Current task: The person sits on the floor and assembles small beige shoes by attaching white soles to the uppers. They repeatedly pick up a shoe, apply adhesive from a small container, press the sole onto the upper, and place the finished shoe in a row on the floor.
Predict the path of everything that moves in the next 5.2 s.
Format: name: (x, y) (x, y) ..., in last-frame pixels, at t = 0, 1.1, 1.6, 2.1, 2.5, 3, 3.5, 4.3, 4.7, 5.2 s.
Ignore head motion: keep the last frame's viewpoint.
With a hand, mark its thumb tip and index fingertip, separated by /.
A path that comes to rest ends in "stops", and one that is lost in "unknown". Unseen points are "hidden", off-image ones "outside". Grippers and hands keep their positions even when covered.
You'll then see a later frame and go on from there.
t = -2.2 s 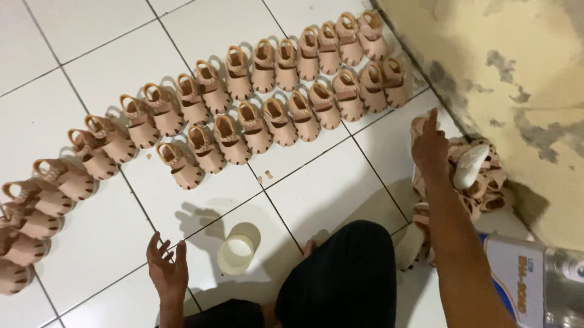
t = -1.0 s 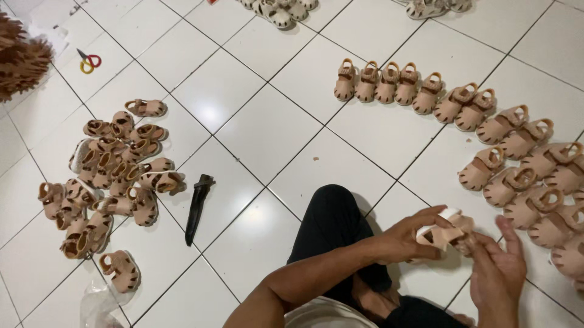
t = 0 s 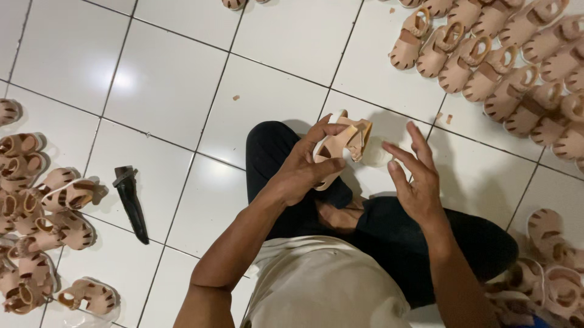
beige toddler sandal with white sole: (339, 149) (347, 172) (354, 166) (353, 181) (373, 140) (334, 118) (338, 107) (347, 116) (348, 120) (336, 111)
left hand: (344, 165)/(347, 129) (355, 186)/(363, 149) (361, 162)/(358, 128) (325, 132)/(347, 138) (355, 164)/(344, 107) (316, 114)/(309, 104) (325, 93)/(316, 93) (333, 103)/(318, 97) (336, 108)/(317, 101) (314, 96)/(310, 102)
right hand: (386, 163)/(382, 148) (396, 157)/(381, 142) (377, 162)/(414, 126) (390, 159)/(387, 126) (384, 148)/(389, 122) (359, 162)/(371, 158) (371, 175)/(368, 157) (355, 152)/(352, 132) (354, 158)/(352, 138) (360, 171)/(366, 156)

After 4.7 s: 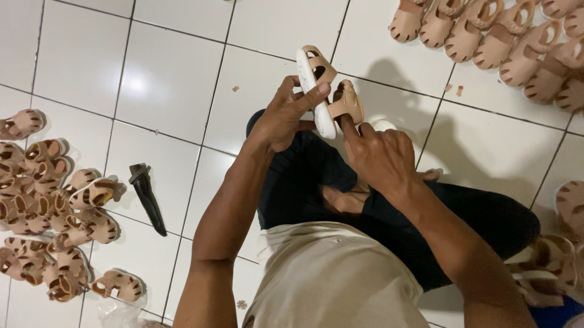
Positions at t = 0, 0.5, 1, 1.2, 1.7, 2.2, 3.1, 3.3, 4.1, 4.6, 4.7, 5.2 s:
beige toddler sandal with white sole: (327, 93) (314, 87) (320, 94) (323, 98) (329, 111) (350, 145) (372, 16) (372, 12) (382, 2) stops
beige toddler sandal with white sole: (571, 210) (571, 210) (571, 210) (571, 210) (571, 210) (571, 210) (571, 210) (571, 210) (571, 210) (571, 210) (571, 210) (560, 155)
left hand: (326, 86)/(312, 82) (304, 76)/(306, 84) (313, 84)/(308, 88) (321, 90)/(310, 90) (328, 113)/(316, 95) (343, 148)/(342, 120) (374, 44)/outside (373, 39)/outside (417, 189)/(435, 161) (439, 193)/(464, 173) (425, 158)/(429, 151) (397, 129)/(398, 126)
right hand: (352, 139)/(349, 118) (363, 152)/(368, 136) (371, 151)/(379, 146) (363, 162)/(357, 143) (362, 154)/(368, 131) (352, 147)/(354, 102) (428, 144)/(493, 100) (426, 160)/(481, 124) (478, 105)/(518, 55) (565, 138)/outside outside (572, 160)/outside

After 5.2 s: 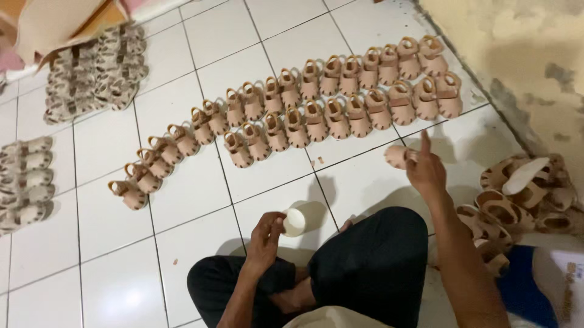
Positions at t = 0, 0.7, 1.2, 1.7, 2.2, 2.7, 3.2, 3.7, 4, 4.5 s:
beige toddler sandal with white sole: (403, 158) (264, 202) (277, 211) (248, 225) (245, 225) (256, 233) (258, 235) (269, 247) (267, 237) (247, 223)
left hand: (283, 219)/(285, 216) (265, 228)/(253, 210) (275, 241)/(258, 217) (245, 250)/(237, 222) (240, 254)/(233, 224) (247, 266)/(244, 231) (246, 273)/(244, 235) (261, 253)/(263, 253) (254, 260)/(250, 257) (213, 223)/(223, 217)
right hand: (406, 159)/(426, 124) (264, 186)/(260, 153) (271, 181)/(275, 166) (283, 239)/(286, 216) (285, 225)/(279, 219) (268, 220)/(242, 227) (259, 212)/(233, 209) (259, 239)/(236, 208) (270, 210)/(266, 189) (262, 231)/(258, 199)

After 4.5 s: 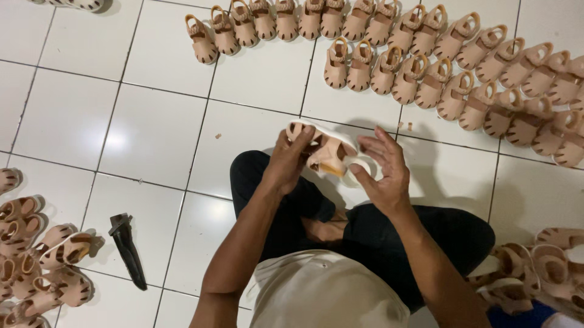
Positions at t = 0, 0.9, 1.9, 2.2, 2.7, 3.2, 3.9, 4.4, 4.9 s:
beige toddler sandal with white sole: (322, 146) (296, 128) (305, 137) (295, 133) (299, 135) (311, 137) (317, 142) (349, 153) (318, 131)
left hand: (307, 128)/(309, 126) (276, 109)/(288, 97) (289, 120)/(297, 109) (275, 116)/(289, 105) (279, 118)/(292, 107) (295, 120)/(303, 109) (297, 128)/(300, 126) (333, 190)/(341, 173) (327, 149)/(306, 121)
right hand: (352, 164)/(371, 133) (344, 179)/(346, 167) (336, 174)/(328, 161) (352, 177)/(355, 164) (351, 175)/(353, 174) (339, 173)/(333, 159) (333, 167)/(344, 139) (364, 139)/(368, 115) (382, 127)/(399, 106)

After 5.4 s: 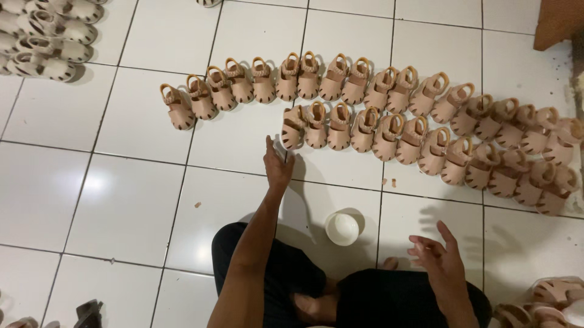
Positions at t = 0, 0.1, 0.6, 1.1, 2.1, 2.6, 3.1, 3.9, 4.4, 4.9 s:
beige toddler sandal with white sole: (558, 290) (558, 290) (558, 290) (558, 290) (402, 223) (372, 214) (342, 222) (323, 216) (341, 227) (341, 230)
left hand: (297, 152)/(265, 127) (296, 151)/(265, 128) (300, 151)/(276, 132) (381, 252)/(381, 210) (425, 278)/(416, 219) (382, 253)/(374, 206) (350, 257)/(351, 227) (324, 257)/(322, 220) (337, 276)/(337, 232) (337, 279)/(338, 237)
right hand: (421, 242)/(438, 223) (423, 247)/(444, 231) (405, 244)/(429, 217) (451, 229)/(500, 215) (465, 223)/(467, 198) (392, 239)/(409, 218) (372, 228)/(377, 207) (366, 249)/(357, 234) (370, 243)/(344, 241) (372, 239)/(346, 232)

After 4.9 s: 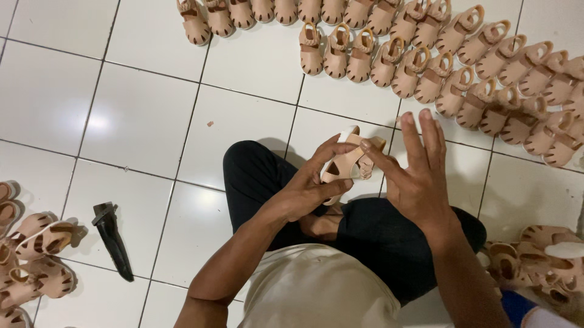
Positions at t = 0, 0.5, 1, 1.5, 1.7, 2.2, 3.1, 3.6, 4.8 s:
beige toddler sandal with white sole: (351, 162) (350, 158) (343, 175) (331, 142) (306, 130) (293, 107) (305, 115) (306, 119) (314, 165)
left hand: (351, 185)/(356, 147) (348, 167)/(338, 123) (326, 139)/(338, 131) (323, 158)/(310, 119) (294, 131)/(291, 116) (277, 99)/(285, 108) (291, 107)/(294, 111) (295, 108)/(294, 113) (316, 161)/(319, 145)
right hand: (389, 152)/(366, 141) (360, 161)/(391, 120) (370, 149)/(380, 115) (356, 152)/(359, 131) (343, 172)/(352, 154) (342, 181)/(351, 177) (329, 152)/(323, 132) (332, 155)/(326, 137) (328, 166)/(324, 129)

